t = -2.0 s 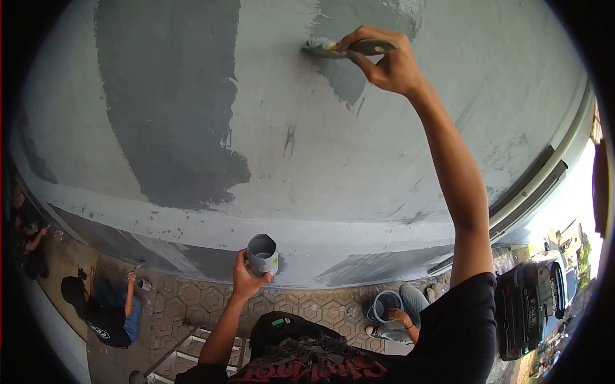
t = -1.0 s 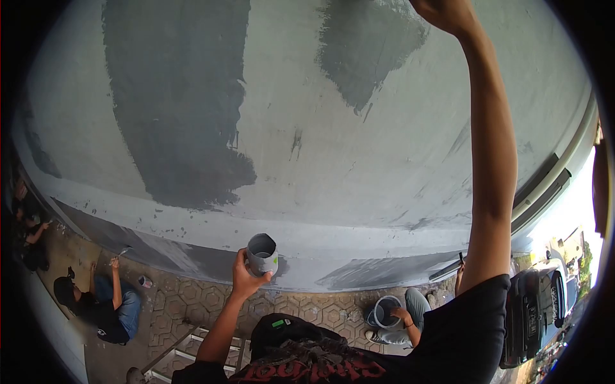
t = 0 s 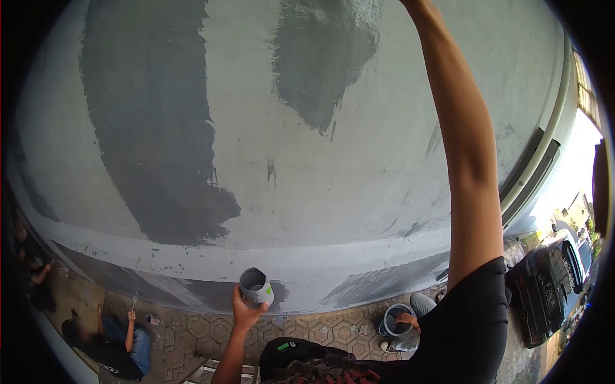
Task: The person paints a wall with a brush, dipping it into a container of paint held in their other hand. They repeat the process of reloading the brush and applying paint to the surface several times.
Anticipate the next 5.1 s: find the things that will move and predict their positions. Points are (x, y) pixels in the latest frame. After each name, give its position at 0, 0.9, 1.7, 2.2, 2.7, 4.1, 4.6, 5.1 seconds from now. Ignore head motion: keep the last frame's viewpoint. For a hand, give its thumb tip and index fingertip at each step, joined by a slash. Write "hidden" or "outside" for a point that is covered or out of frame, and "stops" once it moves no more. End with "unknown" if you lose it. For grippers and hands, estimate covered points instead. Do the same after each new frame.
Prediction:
flat paintbrush: hidden hidden (396, 57) (355, 164) (365, 92) (391, 81) (383, 101) (399, 111)
small grey paint cup with green mark: (256, 288) (285, 303) (292, 309) (285, 311) (280, 308) stops
left hand: (268, 303)/(248, 284) (303, 316)/(276, 300) (309, 321)/(281, 306) (301, 324)/(274, 308) (296, 320)/(270, 305) stops
right hand: outside outside (392, 65)/(393, 56) (362, 168)/(355, 166) (374, 105)/(363, 100) (395, 86)/(385, 81) (391, 103)/(379, 98) (404, 116)/(399, 115)

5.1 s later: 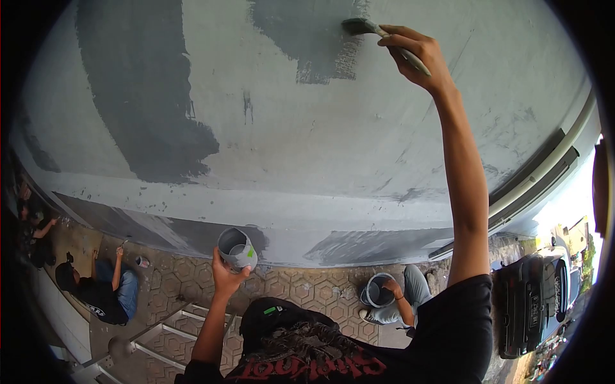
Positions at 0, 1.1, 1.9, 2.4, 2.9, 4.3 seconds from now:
flat paintbrush: (384, 38) (335, 113) (338, 147) (436, 61) (352, 198) (358, 274)
small grey paint cup with green mark: (236, 250) (245, 252) (256, 258) (261, 260) (279, 264) (277, 297)
left hand: (250, 266)/(229, 243) (256, 269)/(236, 246) (268, 276)/(248, 252) (273, 277)/(251, 253) (290, 278)/(264, 254) (288, 309)/(265, 288)
right hand: (392, 46)/(384, 42) (347, 125)/(338, 124) (351, 156)/(341, 156) (422, 32)/(422, 27) (354, 201)/(352, 196) (357, 280)/(359, 275)

